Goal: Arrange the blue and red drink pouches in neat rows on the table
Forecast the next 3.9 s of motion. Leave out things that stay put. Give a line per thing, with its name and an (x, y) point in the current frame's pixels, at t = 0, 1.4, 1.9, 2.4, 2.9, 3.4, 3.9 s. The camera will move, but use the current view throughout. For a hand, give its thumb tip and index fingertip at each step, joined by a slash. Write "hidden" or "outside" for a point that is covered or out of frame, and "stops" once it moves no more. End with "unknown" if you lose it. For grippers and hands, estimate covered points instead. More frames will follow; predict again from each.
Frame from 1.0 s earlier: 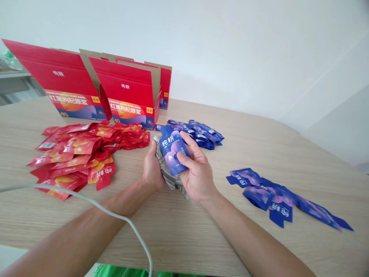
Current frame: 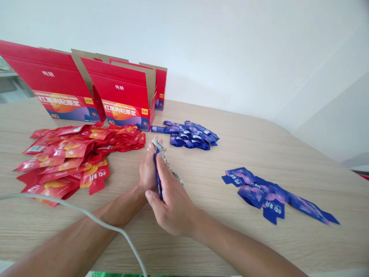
grey striped cloth: (164, 156) (176, 175) (177, 179) (177, 180) (159, 156) (169, 162) (168, 183)
blue drink pouch: (311, 210) (305, 208) (296, 199) (275, 173) (162, 167) (158, 176) (163, 154)
left hand: (153, 142)/(158, 138) (166, 148)/(174, 141) (166, 151)/(173, 144) (164, 148)/(173, 144) (153, 145)/(164, 140) (156, 144)/(162, 140) (157, 143)/(172, 141)
right hand: (145, 193)/(153, 152) (282, 188)/(287, 177) (298, 204)/(290, 198) (288, 173)/(289, 160) (148, 184)/(156, 150) (143, 193)/(155, 155) (168, 152)/(169, 140)

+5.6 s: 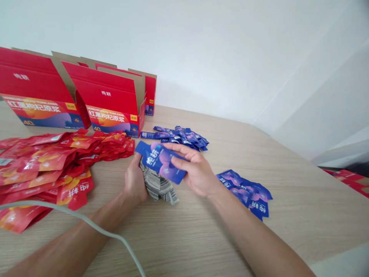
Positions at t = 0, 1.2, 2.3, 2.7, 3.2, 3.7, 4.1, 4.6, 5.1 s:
grey striped cloth: hidden (167, 189) (148, 159) (160, 173) (157, 191) (157, 172) (153, 171) (160, 193) (150, 165)
blue drink pouch: (228, 179) (224, 178) (151, 165) (147, 179) (157, 165) (143, 185) (161, 161) (151, 169) (143, 182)
right hand: (168, 159)/(163, 148) (222, 184)/(229, 177) (138, 179)/(149, 147) (133, 204)/(145, 163) (153, 166)/(155, 154) (131, 200)/(140, 164) (158, 168)/(158, 143) (164, 161)/(160, 155) (141, 197)/(136, 168)

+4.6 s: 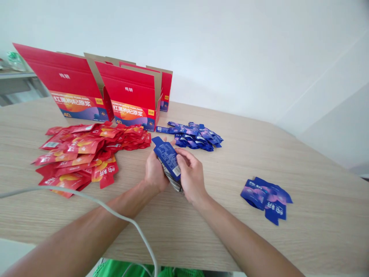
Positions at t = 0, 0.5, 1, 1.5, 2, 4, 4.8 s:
grey striped cloth: (174, 182) (165, 155) (182, 180) (183, 180) (184, 180) (170, 177) (159, 158)
blue drink pouch: (168, 158) (161, 168) (206, 132) hidden hidden hidden hidden
blue drink pouch: (254, 195) (254, 195) (254, 195) (254, 195) (253, 191) (171, 154) (170, 161)
left hand: (160, 143)/(170, 137) (157, 143)/(163, 138) (173, 148)/(181, 145) (173, 148)/(184, 147) (173, 149)/(184, 148) (160, 139)/(171, 137) (153, 137)/(159, 135)
right hand: (179, 152)/(175, 146) (159, 181)/(155, 156) (205, 128)/(209, 125) (239, 157)/(237, 150) (248, 201)/(241, 185) (173, 154)/(171, 144) (168, 165)/(165, 139)

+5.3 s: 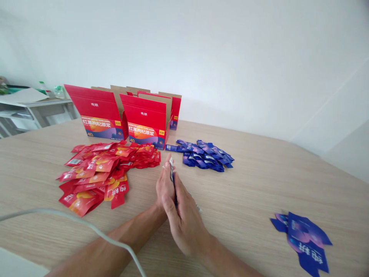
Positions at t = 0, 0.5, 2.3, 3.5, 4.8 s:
grey striped cloth: (172, 164) (184, 204) (188, 203) (195, 208) (170, 174)
blue drink pouch: (174, 185) (180, 178) (215, 156) hidden hidden
blue drink pouch: (308, 248) (308, 248) (308, 248) (313, 241) (179, 176)
left hand: (168, 162)/(172, 158) (173, 161)/(184, 159) (177, 169)/(185, 165) (191, 173)/(196, 171) (170, 161)/(182, 159)
right hand: (161, 198)/(169, 170) (183, 172)/(181, 165) (219, 161)/(220, 152) (299, 239)/(305, 225) (163, 193)/(174, 166)

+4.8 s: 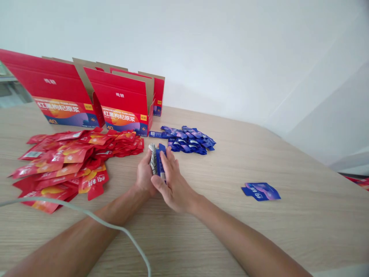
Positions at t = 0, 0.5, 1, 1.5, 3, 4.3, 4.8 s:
grey striped cloth: (153, 160) (161, 165) (160, 179) (159, 161) (174, 180) (153, 158) (154, 156)
blue drink pouch: (161, 161) (157, 170) (164, 159) (151, 173) hidden hidden hidden
blue drink pouch: (262, 192) (262, 192) (262, 192) (262, 192) (253, 191) (157, 165) (166, 187)
left hand: (152, 148)/(165, 144) (149, 149)/(157, 146) (151, 146)/(166, 142) (146, 150)/(153, 142) (162, 154)/(173, 151) (154, 154)/(164, 153) (147, 148)/(157, 143)
right hand: (145, 179)/(157, 152) (145, 188)/(153, 161) (163, 158)/(160, 151) (134, 194)/(150, 162) (245, 191)/(257, 183) (147, 169)/(152, 151) (161, 184)/(153, 168)

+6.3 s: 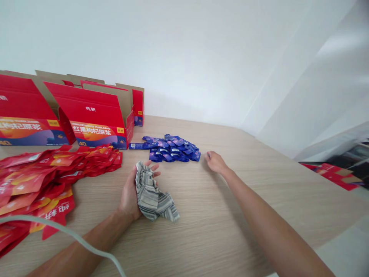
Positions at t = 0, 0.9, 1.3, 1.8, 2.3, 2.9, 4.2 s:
grey striped cloth: (152, 196) (196, 193) (256, 159) (257, 166) (259, 175) stops
left hand: (139, 166)/(151, 161) (172, 195)/(176, 184) (177, 214)/(178, 206) (179, 221)/(183, 216) (70, 217)/(84, 205) outside unknown
right hand: (202, 153)/(204, 154) (204, 188)/(199, 180) (258, 162)/(255, 156) unknown

